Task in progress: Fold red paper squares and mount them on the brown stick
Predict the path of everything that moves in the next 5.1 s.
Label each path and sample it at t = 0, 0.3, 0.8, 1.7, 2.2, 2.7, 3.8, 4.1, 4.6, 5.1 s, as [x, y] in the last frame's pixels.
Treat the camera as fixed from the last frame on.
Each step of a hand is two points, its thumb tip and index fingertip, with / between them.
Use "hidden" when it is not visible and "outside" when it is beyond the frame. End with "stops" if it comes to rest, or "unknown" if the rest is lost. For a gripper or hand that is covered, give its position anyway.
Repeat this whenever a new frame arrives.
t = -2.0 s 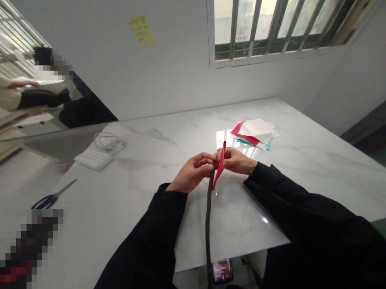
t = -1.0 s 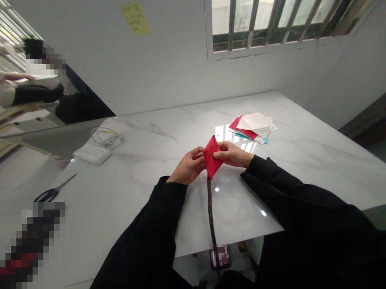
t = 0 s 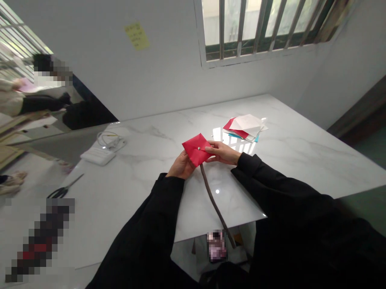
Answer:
red paper square: [198, 149] [185, 146] [195, 139] [193, 148] [198, 136] [196, 134] [193, 138] [197, 138] stops
brown stick: [213, 200] [212, 186] [210, 187] [218, 192] [214, 180] [210, 180] [206, 185] [203, 188] stops
small metal pin: [199, 149] [185, 144] [195, 138] [194, 147] [198, 135] [197, 133] [194, 137] [198, 138] stops
left hand: [195, 147]/[198, 146] [185, 144]/[182, 143] [199, 158]/[191, 150] [177, 146]/[181, 156] [179, 146]/[183, 155] [202, 160]/[203, 157] [199, 160]/[199, 158] stops
right hand: [203, 150]/[199, 149] [199, 170]/[202, 175] [198, 170]/[203, 174] [205, 179]/[207, 183] [204, 163]/[204, 168] [201, 162]/[203, 170] [212, 136]/[206, 142] [216, 134]/[214, 148] [213, 136]/[219, 155] [214, 135]/[215, 153]

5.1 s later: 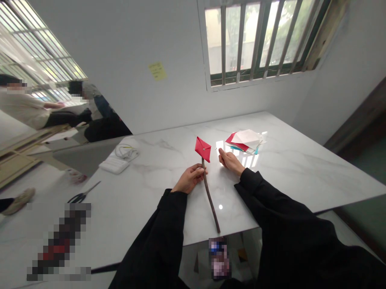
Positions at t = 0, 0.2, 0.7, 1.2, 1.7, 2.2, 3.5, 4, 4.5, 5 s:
red paper square: [203, 149] [197, 147] [192, 152] [190, 157] [194, 157] [198, 159] [200, 159] [201, 160] [205, 153] [207, 152]
brown stick: [209, 193] [209, 186] [215, 182] [217, 188] [206, 200] [208, 201] [212, 206] [212, 206] [204, 203] [208, 205]
small metal pin: [204, 149] [198, 147] [193, 151] [191, 157] [195, 156] [199, 159] [200, 158] [201, 159] [206, 152] hidden
left hand: [206, 169]/[206, 169] [203, 167]/[203, 165] [196, 161]/[194, 160] [191, 159]/[189, 160] [195, 157]/[192, 159] [197, 159]/[199, 156] [199, 159]/[200, 157] [200, 160]/[201, 158] [202, 158]/[200, 158] [200, 155]/[198, 156]
right hand: [219, 147]/[219, 163] [215, 152]/[215, 166] [211, 183]/[213, 189] [215, 189]/[213, 193] [208, 155]/[207, 159] [204, 156]/[202, 158] [203, 161]/[201, 158] [203, 161]/[201, 158] [208, 154]/[207, 153] [210, 153]/[209, 151]

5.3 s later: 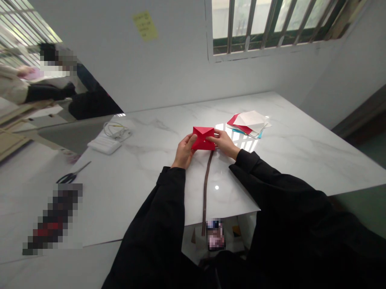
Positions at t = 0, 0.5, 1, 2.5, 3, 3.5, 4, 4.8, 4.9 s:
red paper square: [204, 138] [203, 140] [193, 136] [187, 136] [196, 141] [193, 140] [196, 141] [191, 139] [191, 135]
left hand: [196, 135]/[198, 134] [202, 139]/[200, 136] [189, 135]/[187, 137] [182, 134]/[180, 136] [199, 140]/[185, 129] [194, 139]/[184, 130] [197, 137]/[185, 127] [185, 132]/[183, 131] [184, 132]/[182, 131]
right hand: [206, 138]/[205, 133] [205, 140]/[206, 134] [196, 169]/[196, 167] [220, 137]/[216, 137] [203, 139]/[204, 130] [202, 148]/[201, 128] [206, 141]/[202, 129] [203, 145]/[202, 122] [204, 142]/[202, 124]

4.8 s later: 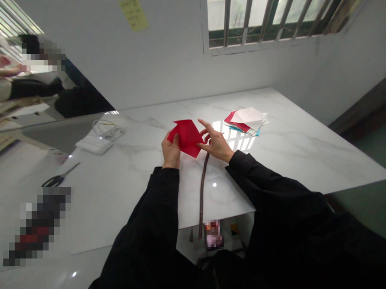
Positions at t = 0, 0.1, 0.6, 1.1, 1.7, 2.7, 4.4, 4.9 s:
red paper square: [186, 138] [186, 134] [190, 129] [186, 134] [191, 141] [191, 138] [117, 160] [116, 162]
left hand: [180, 131]/[178, 129] [179, 131]/[177, 129] [186, 132]/[181, 131] [172, 130]/[172, 129] [185, 132]/[183, 134] [181, 132]/[183, 133] [137, 153]/[134, 144] [178, 147]/[181, 147]
right hand: [199, 144]/[198, 120] [200, 141]/[198, 122] [205, 128]/[204, 129] [203, 138]/[201, 127] [203, 135]/[204, 118] [204, 129]/[204, 131] [207, 134]/[203, 130] [239, 125]/[243, 112]

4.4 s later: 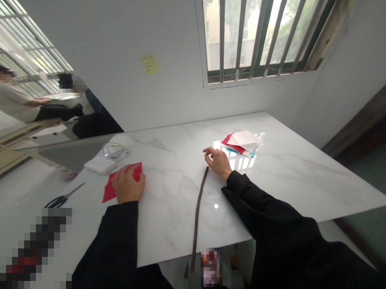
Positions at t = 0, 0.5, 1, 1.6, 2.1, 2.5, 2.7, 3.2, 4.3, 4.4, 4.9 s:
white paper square: [243, 139] [243, 138] [247, 139] [186, 162] [184, 169] [185, 172] [183, 172] [184, 171] [187, 173] stops
left hand: [141, 174]/[139, 166] [179, 169]/[181, 169] [175, 168]/[178, 169] [168, 162]/[174, 157] [164, 160]/[181, 157] [181, 166]/[178, 157] [179, 164]/[175, 156] [179, 166]/[178, 157] [189, 172]/[190, 163] stops
right hand: [206, 156]/[202, 152] [237, 147]/[240, 134] [245, 139]/[242, 137] [202, 156]/[201, 160] [198, 161]/[200, 167] [201, 154]/[198, 161] [199, 158]/[194, 161] [198, 174]/[195, 174] [192, 169]/[193, 170] stops

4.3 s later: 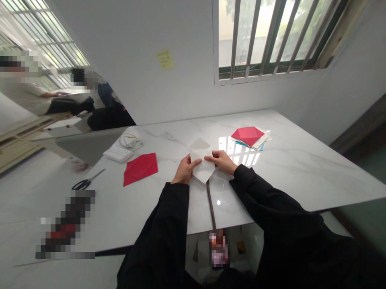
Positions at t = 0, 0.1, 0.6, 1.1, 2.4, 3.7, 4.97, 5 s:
white paper square: [202, 160] [202, 160] [203, 160] [204, 164] [209, 154] [209, 155] [207, 152] [207, 152]
left hand: [203, 160]/[201, 153] [203, 159]/[201, 154] [202, 159]/[202, 154] [204, 160]/[203, 156] [207, 160]/[202, 154] [207, 162]/[198, 147] stops

